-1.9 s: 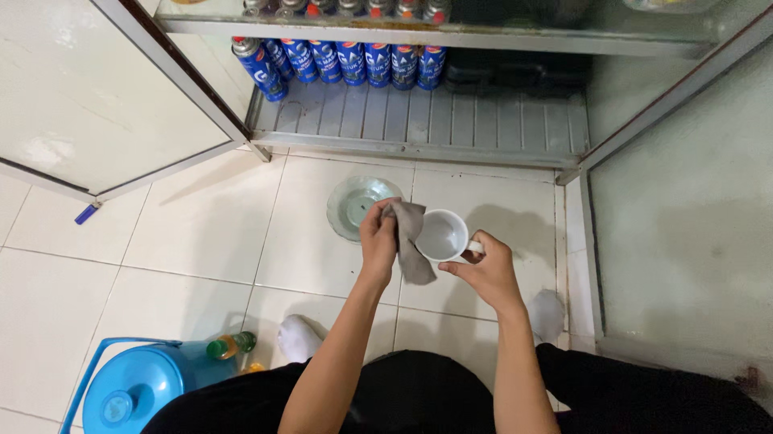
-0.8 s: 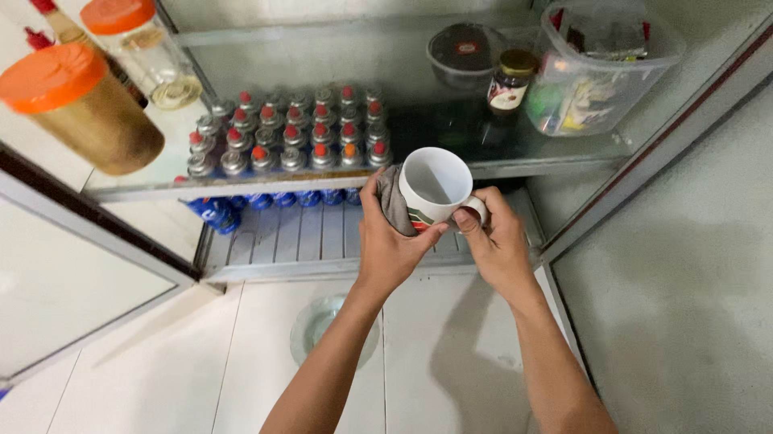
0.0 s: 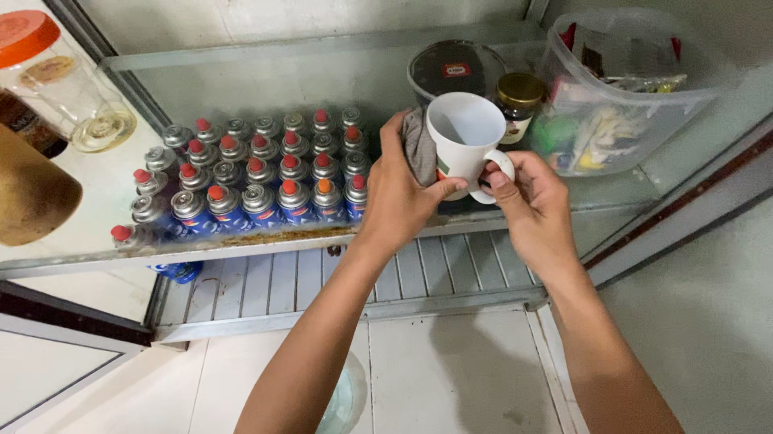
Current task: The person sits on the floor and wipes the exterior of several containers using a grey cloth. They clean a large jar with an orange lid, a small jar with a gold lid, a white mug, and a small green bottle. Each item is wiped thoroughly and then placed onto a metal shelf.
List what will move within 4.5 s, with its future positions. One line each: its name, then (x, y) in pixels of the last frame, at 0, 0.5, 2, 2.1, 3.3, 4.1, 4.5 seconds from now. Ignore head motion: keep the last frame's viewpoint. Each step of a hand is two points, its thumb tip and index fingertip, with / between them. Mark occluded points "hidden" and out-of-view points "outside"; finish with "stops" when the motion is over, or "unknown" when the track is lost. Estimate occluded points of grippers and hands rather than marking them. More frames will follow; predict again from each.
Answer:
white mug: (465, 139) (464, 116) (467, 130) (467, 130) hidden hidden hidden
grey cloth: (418, 147) (425, 134) (366, 230) (318, 283) outside hidden hidden
left hand: (467, 185)/(405, 112) (454, 149)/(413, 105) (364, 242)/(362, 214) (312, 295)/(311, 265) outside outside outside
right hand: (495, 173)/(489, 167) (483, 159)/(481, 149) (461, 244)/(464, 228) (428, 278)/(423, 265) outside outside outside

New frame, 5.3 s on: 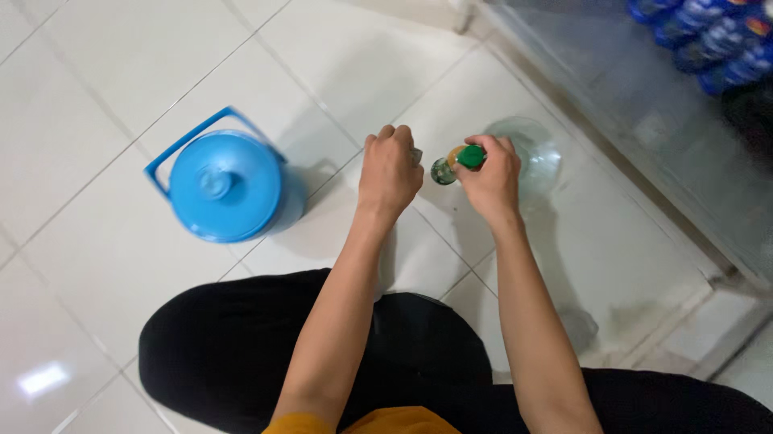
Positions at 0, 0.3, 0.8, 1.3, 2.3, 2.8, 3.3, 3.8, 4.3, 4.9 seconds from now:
grey cloth: (415, 157) (541, 176) (648, 240) (643, 247) (696, 335) (656, 311) (593, 273) (642, 306) (647, 309) (612, 277)
small green and orange bottle: (457, 163) (567, 197) (643, 262) (648, 284) (679, 301) (641, 308) (620, 313) (629, 311) (630, 317) (637, 318)
left hand: (406, 162)/(408, 151) (527, 179)/(534, 168) (629, 238)/(645, 229) (630, 244)/(640, 236) (688, 340)/(710, 319) (651, 313)/(675, 287) (611, 265)/(612, 249) (636, 308)/(650, 287) (638, 306)/(657, 290) (631, 268)/(631, 258)
right hand: (457, 168)/(467, 141) (566, 199)/(586, 181) (640, 264)/(667, 253) (645, 288)/(673, 281) (654, 317)/(676, 315) (649, 311)/(648, 312) (652, 318)/(633, 317) (638, 314)/(644, 319) (662, 325)/(633, 324) (675, 332)/(658, 324)

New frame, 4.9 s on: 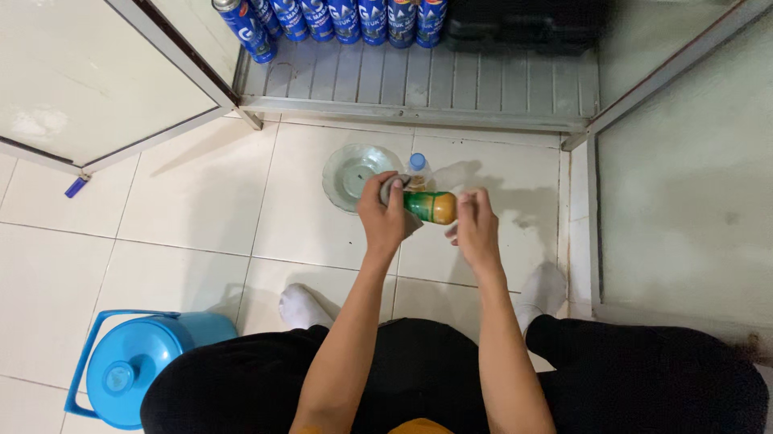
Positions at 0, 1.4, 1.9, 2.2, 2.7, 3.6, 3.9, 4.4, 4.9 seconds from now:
grey cloth: (396, 195) (413, 196) (409, 194) (454, 200) (397, 194) (392, 192) (440, 198) (405, 201) (450, 200)
left hand: (396, 181)/(396, 175) (413, 194)/(411, 176) (407, 196)/(409, 178) (450, 207)/(446, 186) (396, 176)/(394, 171) (388, 177)/(388, 172) (437, 202)/(433, 182) (405, 185)/(404, 176) (445, 205)/(442, 185)
right hand: (463, 196)/(459, 200) (440, 205)/(445, 212) (469, 196)/(469, 212) (473, 203)/(464, 215) (450, 204)/(457, 208) (455, 200)/(457, 208) (456, 204)/(457, 215) (466, 197)/(468, 217) (461, 200)/(460, 207)

